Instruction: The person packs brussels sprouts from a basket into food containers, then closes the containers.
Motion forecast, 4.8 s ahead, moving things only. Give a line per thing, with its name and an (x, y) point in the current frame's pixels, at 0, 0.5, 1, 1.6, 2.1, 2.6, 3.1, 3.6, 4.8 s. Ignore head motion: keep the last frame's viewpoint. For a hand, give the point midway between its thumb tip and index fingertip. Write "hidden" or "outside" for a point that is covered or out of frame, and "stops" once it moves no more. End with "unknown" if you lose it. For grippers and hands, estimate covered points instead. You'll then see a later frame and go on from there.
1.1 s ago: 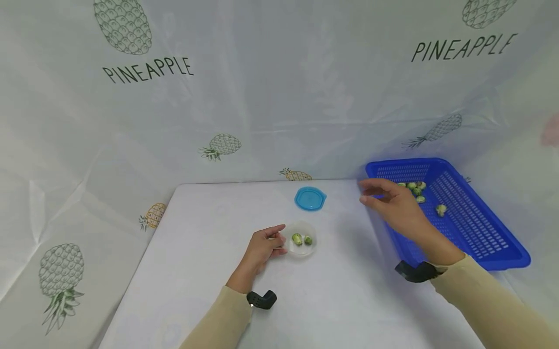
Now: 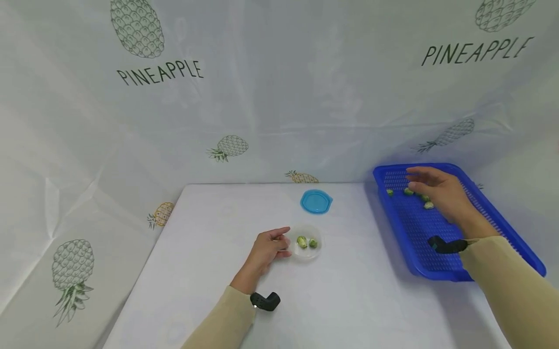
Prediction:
brussels sprout: (390, 192) (390, 192) (390, 192) (390, 192) (392, 197) (391, 195) (390, 196) (392, 194) (405, 183)
right hand: (414, 178) (412, 178) (404, 183) (395, 191) (398, 196) (400, 195) (394, 196) (398, 192) (412, 184)

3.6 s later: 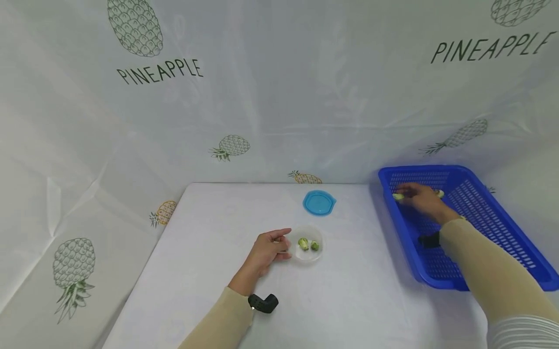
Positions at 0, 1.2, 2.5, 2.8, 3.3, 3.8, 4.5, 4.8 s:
brussels sprout: (398, 197) (412, 186) (389, 193) (380, 198) (361, 207) (339, 218) (316, 230) (308, 230)
right hand: (404, 195) (419, 187) (398, 194) (388, 197) (369, 207) (345, 220) (320, 232) (312, 232)

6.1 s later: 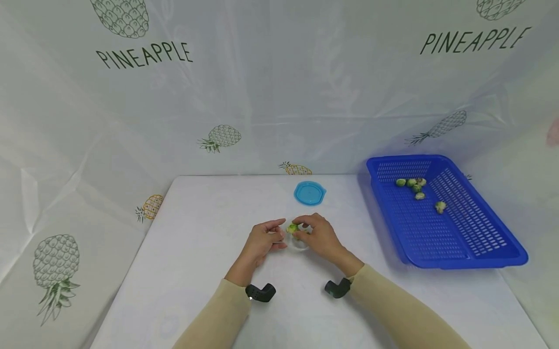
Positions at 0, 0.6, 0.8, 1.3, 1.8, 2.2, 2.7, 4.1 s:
brussels sprout: (293, 229) (292, 231) (291, 239) (296, 244) stops
right hand: (294, 231) (293, 233) (293, 233) (295, 230) (297, 226) (304, 219) (321, 207) (433, 173)

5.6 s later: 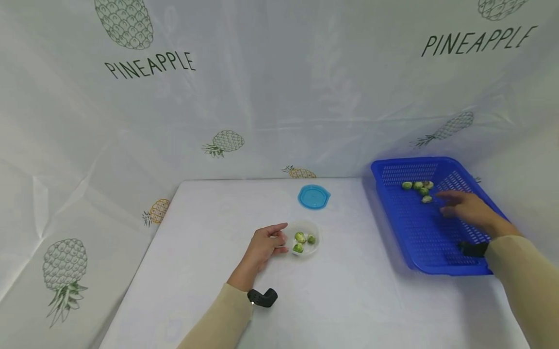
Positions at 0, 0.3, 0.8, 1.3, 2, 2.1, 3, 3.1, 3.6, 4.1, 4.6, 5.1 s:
brussels sprout: hidden (441, 213) (431, 209) (430, 211) (426, 209) (425, 206) (421, 192) (421, 192) (422, 190) (412, 192) (399, 195) (385, 199)
right hand: (447, 205) (447, 206) (444, 211) (436, 211) (430, 209) (429, 207) (427, 193) (427, 193) (429, 194) (421, 193) (409, 196) (394, 200)

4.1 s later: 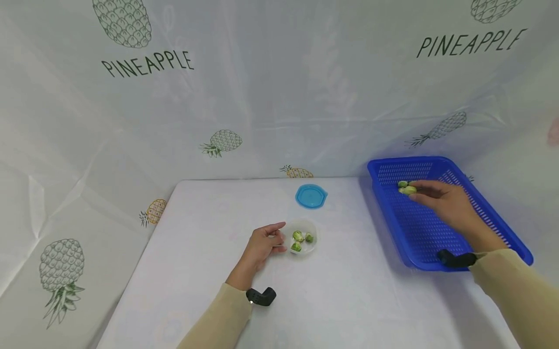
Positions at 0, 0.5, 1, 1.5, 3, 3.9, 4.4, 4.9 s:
brussels sprout: (408, 190) (395, 193) (382, 197) (366, 203) (316, 227) (308, 235) (306, 241) (308, 245)
right hand: (417, 192) (405, 194) (390, 198) (373, 204) (320, 230) (310, 239) stops

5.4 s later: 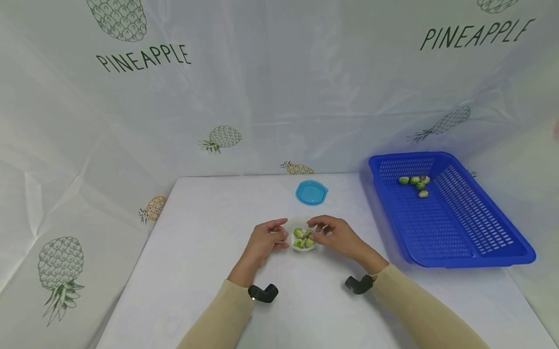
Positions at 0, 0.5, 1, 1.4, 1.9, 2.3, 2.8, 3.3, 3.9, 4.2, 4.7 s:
brussels sprout: (423, 194) (423, 194) (423, 194) (423, 194) (423, 194) (423, 194) (423, 194) (421, 194) (416, 198) (414, 196) (413, 188)
right hand: (311, 234) (316, 225) (336, 204) (377, 177) (417, 164) (427, 172) (428, 183) (430, 193) (425, 201) (422, 197) (418, 188)

